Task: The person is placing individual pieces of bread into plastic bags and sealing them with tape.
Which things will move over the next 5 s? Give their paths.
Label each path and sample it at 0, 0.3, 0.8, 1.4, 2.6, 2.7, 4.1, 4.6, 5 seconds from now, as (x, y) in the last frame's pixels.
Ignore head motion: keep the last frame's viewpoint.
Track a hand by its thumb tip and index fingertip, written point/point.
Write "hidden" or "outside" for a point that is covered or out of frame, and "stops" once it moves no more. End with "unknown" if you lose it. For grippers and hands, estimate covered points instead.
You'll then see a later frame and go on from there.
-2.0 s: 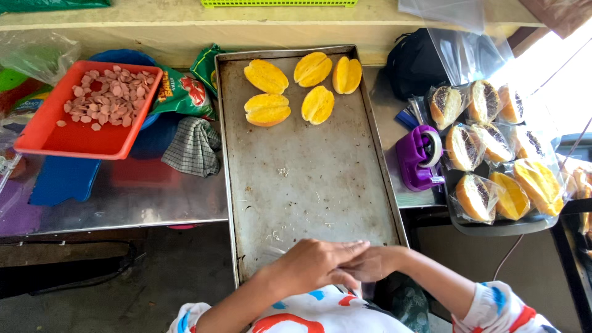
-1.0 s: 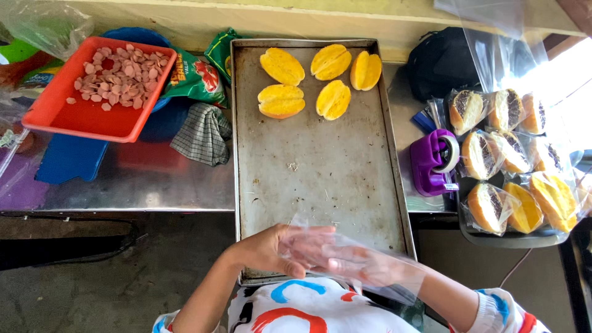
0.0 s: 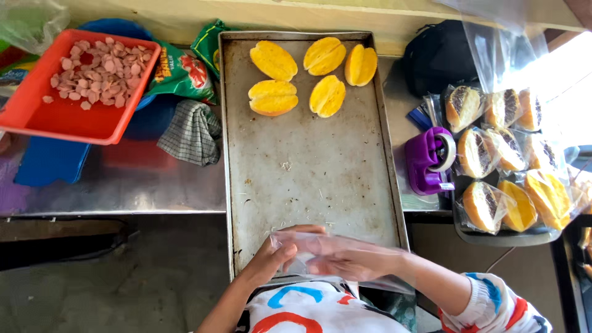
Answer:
yellow split bread bun: (327, 96) (327, 96) (327, 96) (336, 89) (343, 239) (346, 238) (331, 223) (334, 236) (331, 236)
clear plastic bag: (338, 257) (322, 255) (263, 198) (231, 207) (328, 235) (332, 234) (339, 201) (336, 210) (332, 209)
left hand: (295, 245)/(322, 238) (282, 254)/(313, 221) (212, 223)/(244, 188) (178, 241)/(210, 203) (281, 225)/(310, 203) (283, 225)/(310, 201) (323, 188)/(329, 176) (329, 198)/(336, 186) (322, 196)/(320, 169)
right hand: (308, 268)/(274, 237) (298, 277)/(277, 241) (341, 130)/(332, 124) (339, 97)/(342, 98) (367, 242)/(344, 210) (371, 239)/(353, 210) (375, 183)/(361, 181) (369, 180)/(352, 177) (363, 182)/(341, 195)

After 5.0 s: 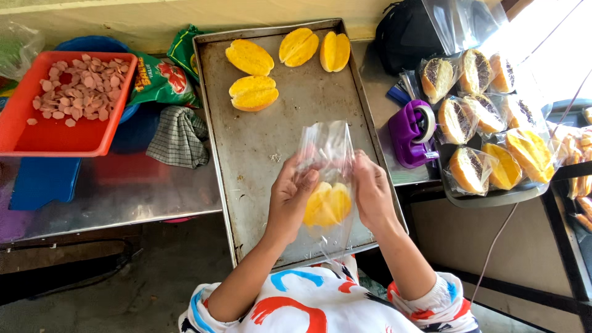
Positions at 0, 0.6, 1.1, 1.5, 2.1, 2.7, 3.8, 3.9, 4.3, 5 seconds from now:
yellow split bread bun: (327, 204) (328, 210) (333, 214) (337, 220) (324, 224) (323, 239) (329, 266) (326, 255) (320, 233) (333, 226)
clear plastic bag: (327, 185) (330, 199) (337, 201) (340, 204) (328, 205) (326, 227) (331, 264) (328, 256) (322, 234) (332, 231)
left hand: (314, 173)/(310, 150) (296, 167)/(322, 178) (327, 181)/(339, 180) (343, 199)/(343, 183) (321, 192)/(329, 195) (322, 203)/(329, 198) (325, 226)/(323, 232) (318, 219)/(316, 224) (306, 197)/(307, 203) (323, 180)/(315, 193)
right hand: (352, 155)/(333, 171) (350, 164)/(341, 164) (348, 163)/(340, 162) (355, 158)/(352, 148) (349, 165)/(341, 160) (335, 195)/(332, 186) (356, 257)/(339, 252) (372, 215)/(377, 222) (419, 145)/(415, 154) (426, 162)/(427, 169)

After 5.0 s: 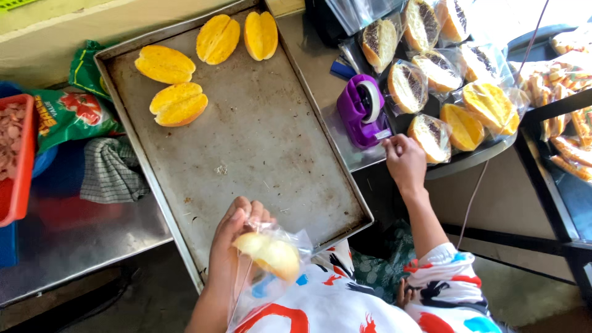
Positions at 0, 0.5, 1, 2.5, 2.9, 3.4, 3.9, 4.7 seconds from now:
yellow split bread bun: (270, 255) (274, 309) (278, 315) (454, 107) stops
clear plastic bag: (270, 261) (278, 309) (281, 315) (456, 107) (454, 108) stops
clear plastic bag: hidden hidden hidden hidden hidden (244, 197) (253, 230) (208, 235)
bunch of clear plastic bags: (363, 11) (363, 11) (363, 11) (363, 11) (363, 11) (247, 181) (334, 37) outside
left hand: (246, 211)/(243, 224) (253, 260)/(259, 262) (273, 262)/(272, 270) (237, 188)/(233, 184) (193, 226)/(187, 223) (273, 257)/(222, 214) (236, 248)/(239, 230) (200, 256)/(193, 255)
right hand: (384, 140)/(387, 146) (326, 259)/(331, 274) (291, 301)/(317, 291) (473, 92)/(479, 105) (362, 54)/outside (287, 218)/(276, 229) (405, 16)/outside outside

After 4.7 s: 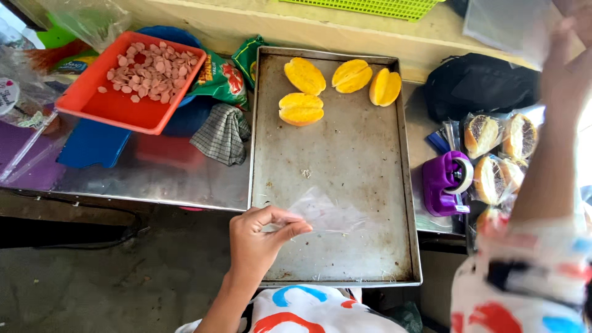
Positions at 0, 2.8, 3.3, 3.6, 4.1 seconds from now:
clear plastic bag: (324, 213) (315, 254) (247, 206) (225, 211) (228, 195)
bunch of clear plastic bags: (513, 28) (505, 8) stops
left hand: (311, 226)/(301, 223) (294, 257)/(314, 229) (218, 229)/(230, 202) (201, 234)/(211, 209) (210, 217)/(218, 194)
right hand: (563, 21)/(584, 18) (302, 268)/(282, 259) (332, 112)/(327, 112) (321, 100)/(317, 100) (332, 104)/(327, 104)

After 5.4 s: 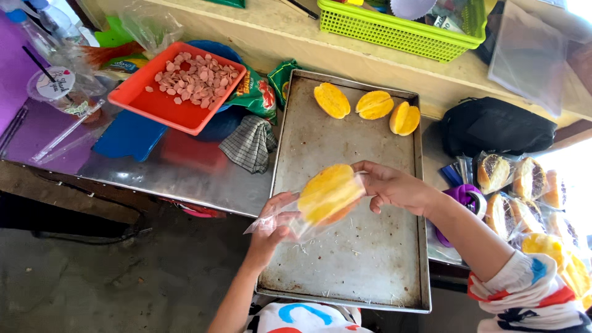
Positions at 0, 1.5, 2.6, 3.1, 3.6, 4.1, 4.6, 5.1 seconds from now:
yellow split bread bun: (330, 193) (336, 249) (359, 224) (362, 235) (360, 238) (357, 245) (370, 246) (362, 251)
clear plastic bag: (305, 211) (346, 240) (359, 207) (354, 221) (353, 222) (355, 236) (362, 239) (355, 243)
left hand: (286, 229)/(288, 194) (311, 222)/(351, 240) (338, 192)/(350, 185) (343, 197)/(357, 191) (343, 197)/(350, 196) (342, 199)/(346, 194) (366, 222)/(370, 220) (358, 217)/(360, 222)
right hand: (358, 179)/(345, 175) (390, 202)/(382, 201) (391, 187)/(379, 191) (374, 191)/(368, 195) (378, 195)/(373, 197) (379, 207)/(381, 206) (380, 201)/(383, 201) (363, 216)/(369, 192)

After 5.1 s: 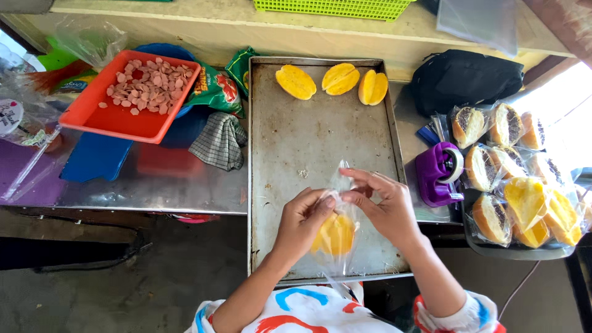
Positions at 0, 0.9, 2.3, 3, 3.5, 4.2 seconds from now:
yellow split bread bun: (333, 234) (341, 275) (354, 238) (381, 267) (365, 287) (430, 209)
clear plastic bag: (336, 225) (344, 270) (355, 242) (382, 269) (365, 288) (430, 209)
left hand: (334, 198)/(338, 203) (339, 244)/(335, 249) (343, 205)/(340, 213) (383, 223)/(373, 233) (386, 237)/(375, 245) (374, 190)/(389, 187)
right hand: (340, 196)/(342, 171) (359, 244)/(357, 250) (447, 210)/(447, 219) (416, 253)/(414, 268) (374, 285)/(396, 279) (479, 209)/(447, 188)

